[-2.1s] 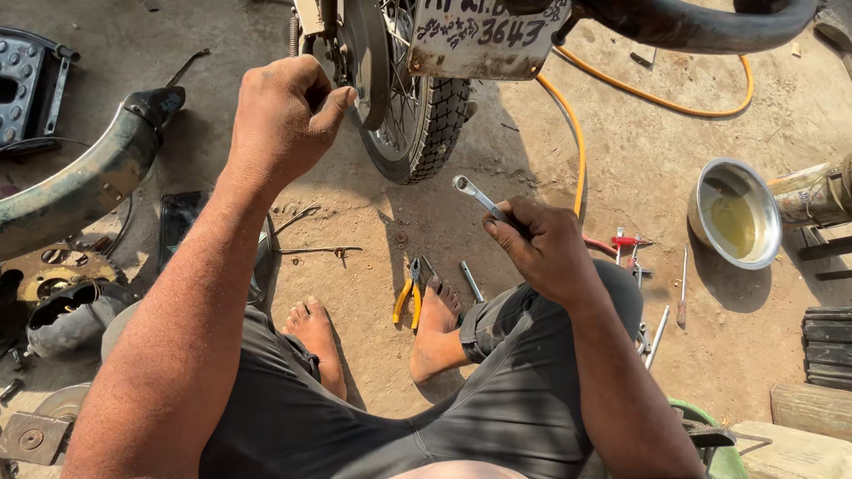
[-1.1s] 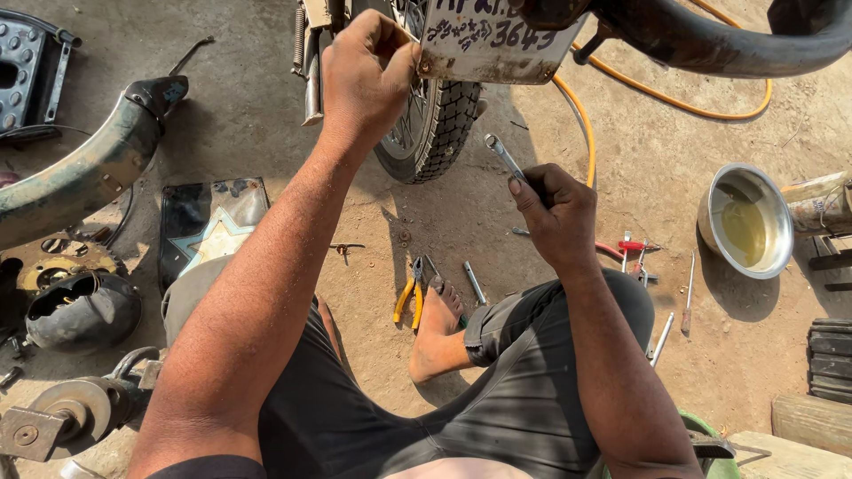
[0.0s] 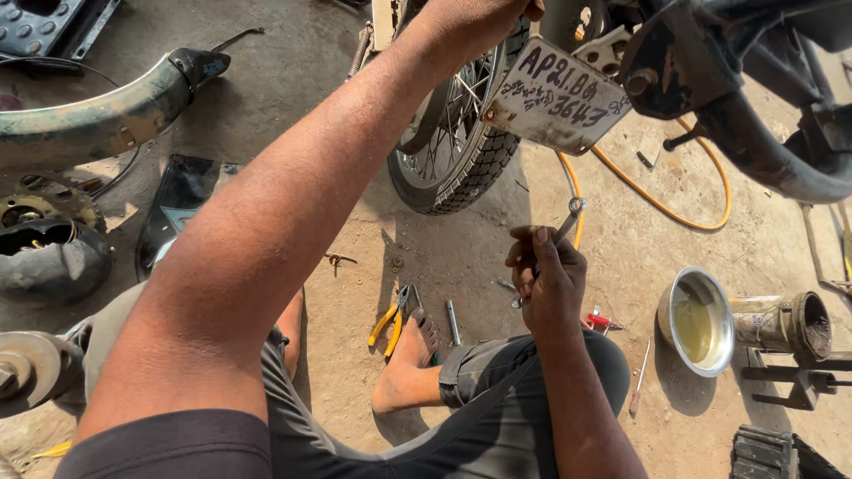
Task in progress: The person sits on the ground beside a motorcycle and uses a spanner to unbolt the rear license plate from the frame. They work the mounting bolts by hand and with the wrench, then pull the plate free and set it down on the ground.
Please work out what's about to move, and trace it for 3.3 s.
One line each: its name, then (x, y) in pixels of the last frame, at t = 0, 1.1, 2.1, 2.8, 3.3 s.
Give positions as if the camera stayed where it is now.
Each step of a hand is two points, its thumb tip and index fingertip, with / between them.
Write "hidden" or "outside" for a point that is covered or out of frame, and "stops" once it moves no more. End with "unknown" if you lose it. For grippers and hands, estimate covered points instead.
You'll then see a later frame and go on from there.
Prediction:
silver ring spanner: (549, 250) (513, 224) (532, 224) (623, 185) (596, 184)
left hand: outside/(546, 4) (579, 82)/(582, 51) (542, 69)/(532, 88) (541, 60)/(535, 57) (531, 45)/(530, 68)
right hand: (545, 231)/(518, 234) (504, 215)/(489, 218) (518, 211)/(505, 215) (620, 156)/(602, 153) (600, 156)/(586, 153)

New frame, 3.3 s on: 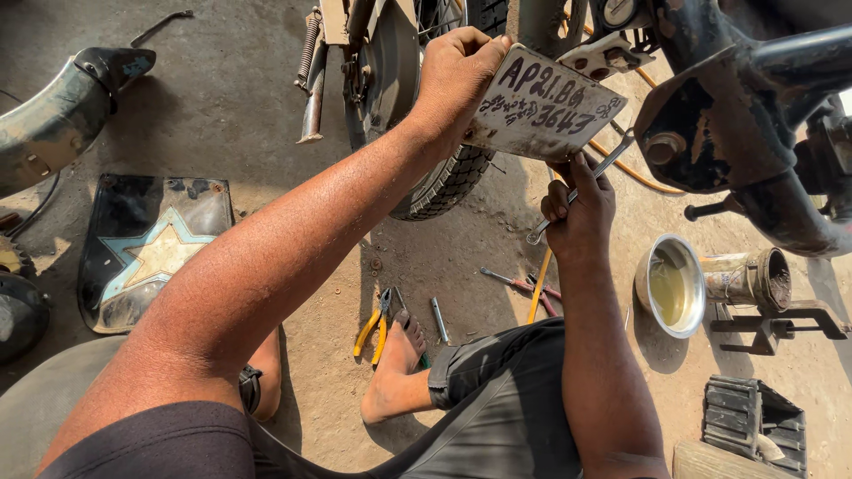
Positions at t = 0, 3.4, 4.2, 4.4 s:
silver ring spanner: (582, 185) hidden (578, 118) (640, 81)
white hand-lettered license plate: (545, 105) (533, 102) (518, 109) (536, 104)
left hand: (507, 38)/(506, 64) (476, 33)/(471, 15) (473, 33)/(472, 15) (496, 40)/(499, 16)
right hand: (585, 156)/(570, 151) (664, 86)/(627, 97) (591, 116)/(569, 123) (665, 79)/(640, 84)

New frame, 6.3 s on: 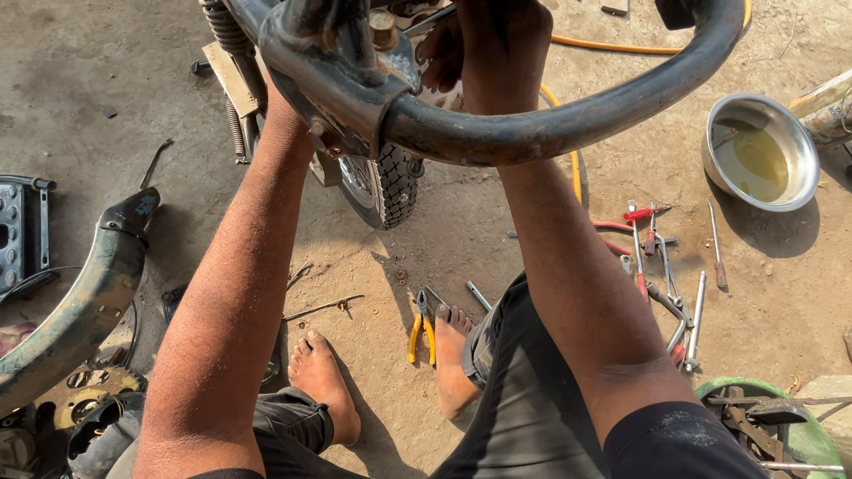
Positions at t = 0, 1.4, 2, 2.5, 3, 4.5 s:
silver ring spanner: (446, 15) (469, 3) (475, 15) (484, 47) (491, 76) (506, 61)
white hand-lettered license plate: hidden (362, 137) (377, 126) (367, 131) (406, 96) (404, 93)
left hand: (322, 16)/outside (382, 61)/(351, 18) (385, 59)/(374, 6) (386, 56)/(382, 12) (393, 64)/(386, 22) outside
right hand: outside/(445, 18) outside/(482, 12) outside/(481, 6) outside/(472, 9) (476, 54)/(451, 55) (485, 52)/(467, 67)

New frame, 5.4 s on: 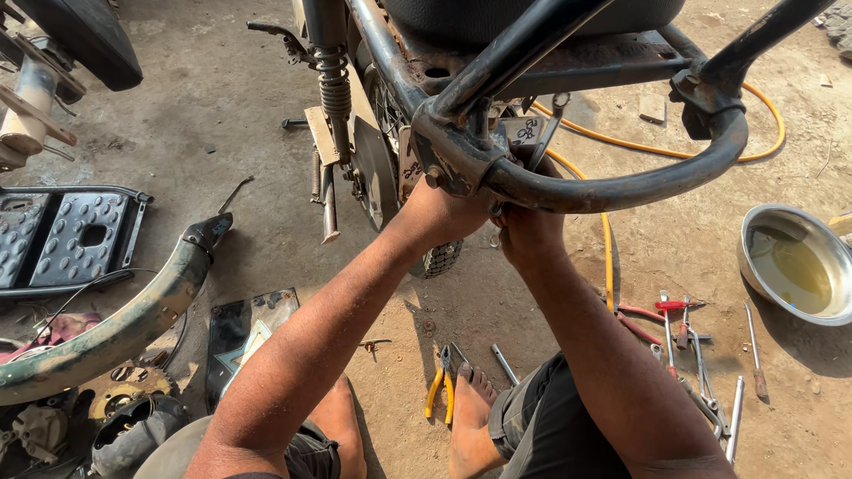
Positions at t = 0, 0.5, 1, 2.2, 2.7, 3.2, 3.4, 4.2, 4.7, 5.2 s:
silver ring spanner: (538, 153) (533, 155) (537, 180) (508, 201) (534, 171) (561, 138) (573, 124) (559, 145) (540, 122) (507, 158)
left hand: (509, 181)/(509, 184) (426, 99)/(427, 84) (441, 114)/(444, 94) (442, 139)/(448, 106) (453, 126)/(451, 104) (458, 135)/(450, 99) (460, 128)/(448, 92) (456, 130)/(450, 104) (421, 125)/(423, 107) (421, 121)/(426, 107)
right hand: (503, 165)/(497, 159) (522, 166)/(512, 183) (525, 195)/(523, 190) (498, 186)/(481, 187) (505, 178)/(510, 188) (545, 121)/(591, 114) (532, 133)/(573, 112) (521, 145)/(552, 150) (497, 134)/(531, 116) (483, 147)/(505, 158)

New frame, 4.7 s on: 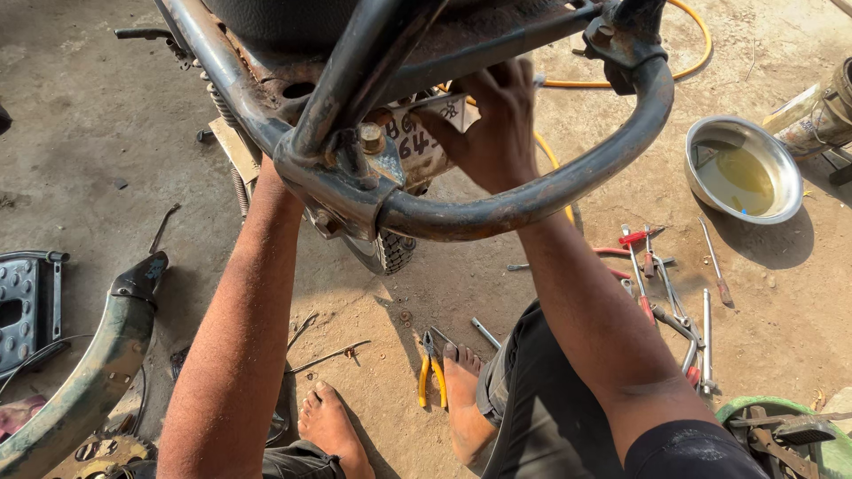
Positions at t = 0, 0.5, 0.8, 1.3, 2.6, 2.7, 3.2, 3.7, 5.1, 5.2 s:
silver ring spanner: (461, 94) (436, 139) (469, 93) (476, 80) hidden hidden (470, 117) (473, 97) (469, 125) (447, 146)
left hand: (333, 123)/(332, 100) (332, 118)/(336, 98) (336, 115)/(340, 95) (366, 117)/(359, 92) (369, 140)/(356, 94) (370, 138)/(357, 93) (371, 136)/(354, 96) (356, 126)/(347, 97) (364, 133)/(351, 99) (363, 132)/(350, 99)
right hand: (418, 117)/(450, 90) (407, 134)/(435, 139) (424, 120)/(460, 89) (425, 111)/(452, 83) (421, 158)/(419, 155) (417, 151)/(418, 150) (426, 121)/(455, 118) (431, 119)/(463, 104) (432, 125)/(452, 126) (422, 138)/(432, 143)

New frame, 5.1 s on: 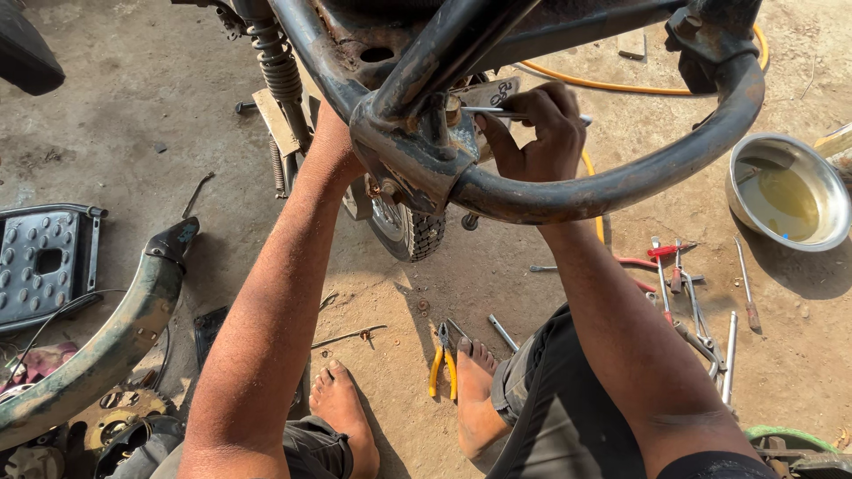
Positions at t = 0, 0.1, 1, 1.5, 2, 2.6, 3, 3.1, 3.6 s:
silver ring spanner: (519, 116) (493, 136) (525, 90) hidden hidden hidden (550, 87) hidden hidden
white hand-lettered license plate: (459, 133) (459, 132) (459, 135) (459, 132) (458, 132) (458, 132) (425, 152) (439, 148) (455, 129)
left hand: (410, 116)/(400, 79) (408, 114)/(399, 80) (411, 106)/(404, 81) (409, 103)/(402, 76) (409, 115)/(401, 80) (414, 108)/(405, 70) (431, 106)/(423, 81) (447, 105)/(434, 75) (457, 90)/(442, 62)
right hand: (481, 113)/(501, 116) (469, 125)/(477, 131) (474, 107)/(496, 108) (459, 137)/(459, 145) (469, 128)/(473, 144) (465, 130)/(471, 134) (507, 104)/(531, 100) (504, 114)/(522, 97) (493, 106)/(499, 92)

